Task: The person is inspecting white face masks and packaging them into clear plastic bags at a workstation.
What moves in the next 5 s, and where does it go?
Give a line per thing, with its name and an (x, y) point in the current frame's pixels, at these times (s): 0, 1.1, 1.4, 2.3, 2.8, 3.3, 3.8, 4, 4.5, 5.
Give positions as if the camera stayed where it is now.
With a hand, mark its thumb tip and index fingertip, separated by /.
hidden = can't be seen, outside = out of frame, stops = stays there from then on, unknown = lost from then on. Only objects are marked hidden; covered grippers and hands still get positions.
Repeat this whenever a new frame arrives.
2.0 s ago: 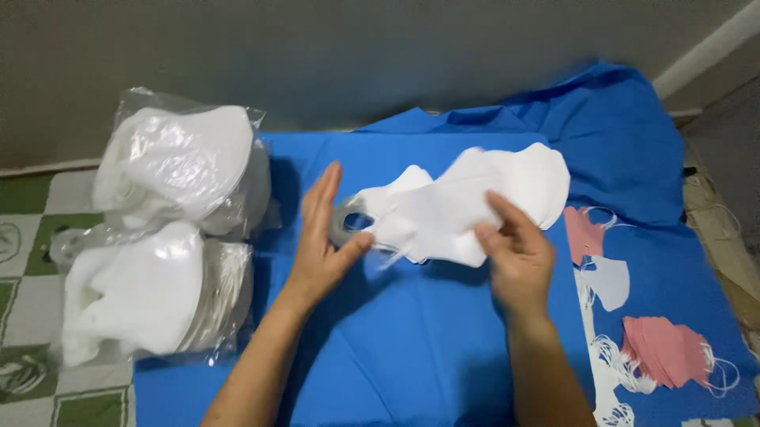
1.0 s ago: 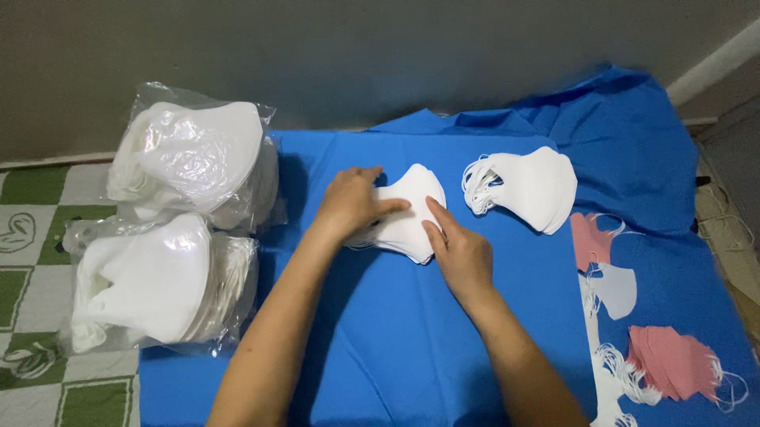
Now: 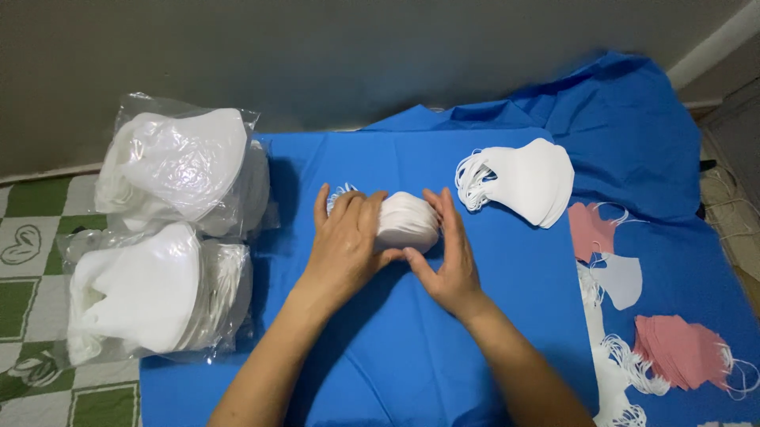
stack of white face masks: (401, 221) (409, 230) (409, 229) (406, 233) (405, 234) (405, 267) (406, 272) (408, 275) stops
left hand: (396, 262)/(385, 192) (401, 265)/(398, 215) (403, 259)/(399, 219) (401, 255)/(396, 217) (409, 256)/(392, 221) (414, 276)/(391, 229) (373, 287)/(370, 263) (372, 290)/(370, 265) (367, 292)/(355, 263) (365, 270)/(345, 251)
right hand: (406, 247)/(448, 190) (404, 261)/(447, 199) (407, 264)/(441, 198) (477, 222)/(446, 186) (482, 226)/(438, 191) (419, 250)/(418, 230) (426, 256)/(440, 244) (429, 258)/(454, 233) (628, 380)/(660, 380) outside/(632, 424)

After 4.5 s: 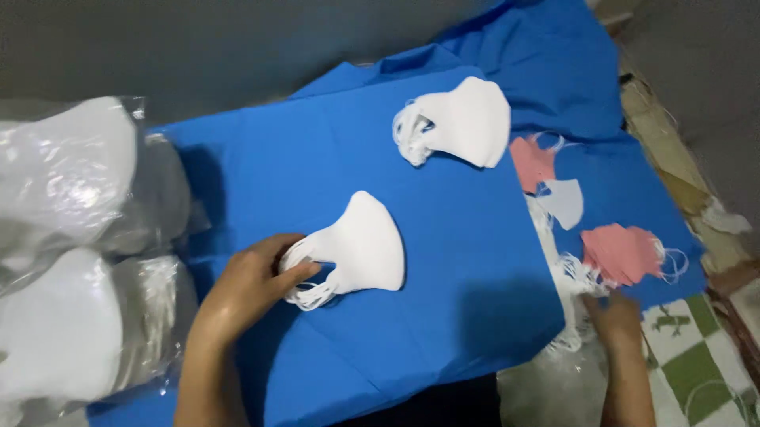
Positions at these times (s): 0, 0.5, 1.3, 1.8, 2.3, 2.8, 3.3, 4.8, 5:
clear plastic bag: hidden hidden (602, 370) (713, 268) (338, 169) (321, 143) (298, 122) (290, 131) (292, 130)
left hand: (316, 272)/(299, 245) (308, 251)/(285, 235) (300, 252)/(282, 236) (291, 229)/(276, 196) (315, 206)/(300, 162) (277, 177)/(251, 140) (243, 131)/(215, 101) (292, 200)/(299, 195) (295, 194)/(294, 187)
right hand: (581, 297)/(608, 290) (570, 359)/(590, 334) (614, 353)/(639, 353) (664, 289)/(720, 265) (379, 239)/(353, 218) (397, 161)/(417, 111) (400, 128)/(388, 114) (374, 173)/(342, 165) (379, 176)/(343, 175)

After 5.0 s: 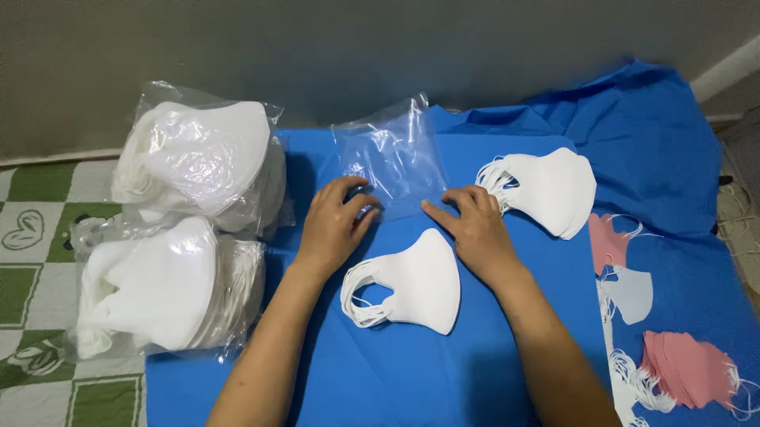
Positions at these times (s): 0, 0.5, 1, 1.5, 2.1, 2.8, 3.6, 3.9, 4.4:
stack of white face masks: (417, 282) (417, 282) (414, 283) (412, 283) (391, 260) (387, 256) (394, 243) (399, 243) (401, 229)
clear plastic bag: (388, 157) (392, 163) (391, 175) (385, 179) (381, 169) (383, 173) (387, 167) (388, 168) (400, 163)
left hand: (375, 212)/(376, 206) (378, 212)/(393, 189) (376, 210)/(392, 197) (378, 208)/(381, 204) (382, 205)/(388, 197) (379, 214)/(384, 195) (383, 219)/(393, 214) (379, 220)/(393, 214) (364, 212)/(361, 198)
right hand: (454, 214)/(421, 205) (457, 265)/(471, 234) (435, 285)/(458, 258) (435, 286)/(451, 261) (416, 250)/(426, 213) (411, 246)/(402, 225) (422, 232)/(414, 207) (406, 287)/(409, 233) (417, 256)/(409, 219)

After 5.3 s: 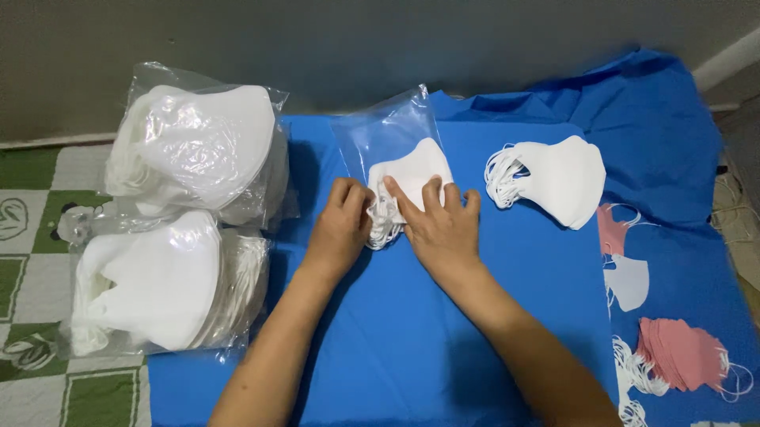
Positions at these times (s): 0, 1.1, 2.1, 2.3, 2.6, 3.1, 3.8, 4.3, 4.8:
stack of white face masks: (407, 184) (403, 176) (399, 149) (403, 148) (404, 152) (404, 154) (409, 145) (411, 153) (420, 165)
clear plastic bag: (392, 145) (375, 134) (390, 136) (393, 138) (397, 144) (398, 145) (406, 149) (407, 159) (416, 171)
left hand: (365, 216)/(369, 203) (409, 216)/(399, 172) (393, 186)/(388, 159) (395, 203)/(391, 172) (378, 213)/(376, 178) (380, 203)/(373, 203) (392, 181)/(386, 175) (395, 203)/(386, 193) (382, 211)/(378, 200)
right hand: (409, 212)/(386, 178) (429, 224)/(438, 172) (433, 215)/(430, 187) (434, 217)/(429, 189) (391, 239)/(383, 212) (385, 248)/(384, 221) (387, 249)/(386, 223) (425, 206)/(435, 165) (422, 203)/(421, 182)

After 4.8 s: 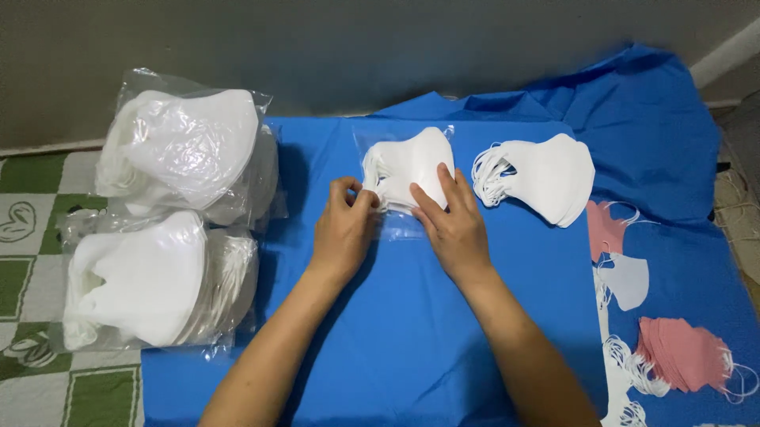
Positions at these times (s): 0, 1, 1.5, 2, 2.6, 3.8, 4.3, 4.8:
stack of white face masks: (411, 170) (407, 167) (409, 171) (410, 173) (412, 174) (398, 178) stops
clear plastic bag: (407, 176) (405, 175) (407, 178) (407, 180) (408, 181) (395, 183) stops
left hand: (374, 216)/(370, 205) (389, 208)/(403, 183) (390, 215)/(414, 194) (389, 218)/(413, 199) (388, 220)/(411, 198) (397, 253)/(391, 254) (367, 245)/(362, 249) (366, 240)/(356, 242)
right hand: (414, 208)/(412, 186) (472, 225)/(466, 212) (455, 241)/(456, 230) (452, 244)/(448, 235) (439, 250)/(435, 248) (436, 247)/(436, 249) (436, 249)/(433, 249) (445, 230)/(438, 226)

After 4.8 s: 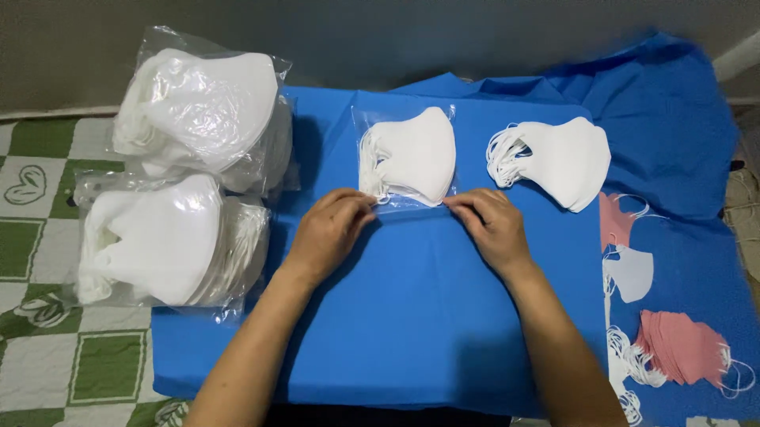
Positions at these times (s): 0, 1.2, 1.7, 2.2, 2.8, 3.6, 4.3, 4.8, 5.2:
stack of white face masks: (411, 157) (411, 155) (407, 154) (413, 157) (437, 160) (387, 263) (161, 225) (152, 217) (152, 217)
clear plastic bag: (407, 159) (409, 154) (405, 153) (411, 156) (434, 160) (385, 267) (161, 225) (152, 217) (152, 217)
left hand: (376, 212)/(366, 213) (381, 175)/(345, 148) (404, 183)/(376, 154) (393, 185)/(382, 146) (397, 179)/(396, 151) (332, 269)/(299, 186) (115, 255)/(64, 268) (376, 257)/(370, 232) (398, 166)/(401, 148)
right hand: (454, 207)/(447, 202) (444, 184)/(459, 158) (437, 178)/(466, 133) (437, 189)/(444, 156) (458, 192)/(463, 157) (471, 172)/(443, 153) (454, 174)/(441, 149) (448, 185)/(443, 164) (561, 177)/(592, 162)

